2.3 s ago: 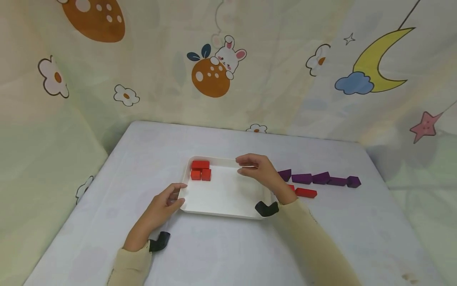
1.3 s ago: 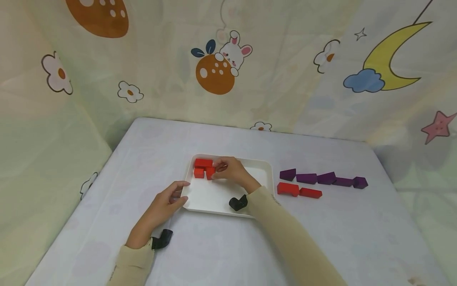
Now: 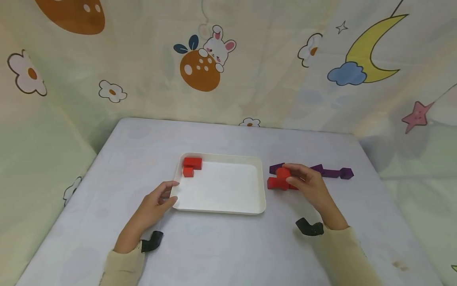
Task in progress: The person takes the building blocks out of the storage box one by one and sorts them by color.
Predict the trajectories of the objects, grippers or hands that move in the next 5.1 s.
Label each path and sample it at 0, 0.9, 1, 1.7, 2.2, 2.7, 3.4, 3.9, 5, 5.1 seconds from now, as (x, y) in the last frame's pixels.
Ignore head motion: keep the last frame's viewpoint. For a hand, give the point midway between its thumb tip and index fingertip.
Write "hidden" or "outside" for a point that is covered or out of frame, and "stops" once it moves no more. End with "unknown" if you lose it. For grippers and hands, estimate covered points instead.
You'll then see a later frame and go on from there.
red pentagonal block: (283, 175) (316, 184) stops
long red rectangular block: (193, 163) (193, 163) (193, 163) (193, 163) (193, 163) (193, 163) (192, 162) (200, 159) (266, 170) (274, 171)
right hand: (287, 173) (321, 183) (321, 184) (306, 172) (260, 162) (224, 160) (199, 164) (206, 160) (275, 168) (283, 168)

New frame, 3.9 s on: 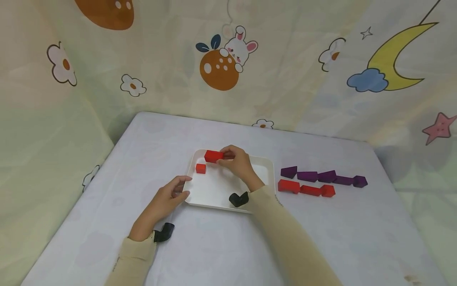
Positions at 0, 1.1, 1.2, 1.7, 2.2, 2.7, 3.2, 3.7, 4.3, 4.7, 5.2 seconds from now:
long red rectangular block: (214, 156) (280, 171) (288, 173) (327, 181) (347, 186) (347, 191) stops
right hand: (220, 158) (289, 170) (297, 171) (337, 181) (357, 186) (355, 192) (354, 183) (305, 171) (250, 161) (228, 158) (207, 165)

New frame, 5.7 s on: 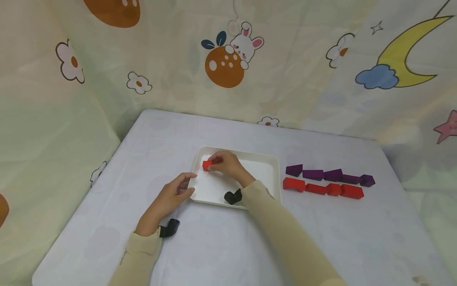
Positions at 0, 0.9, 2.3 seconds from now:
small red cube block: (207, 165) (280, 166) (373, 190)
right hand: (210, 165) (284, 164) (381, 189)

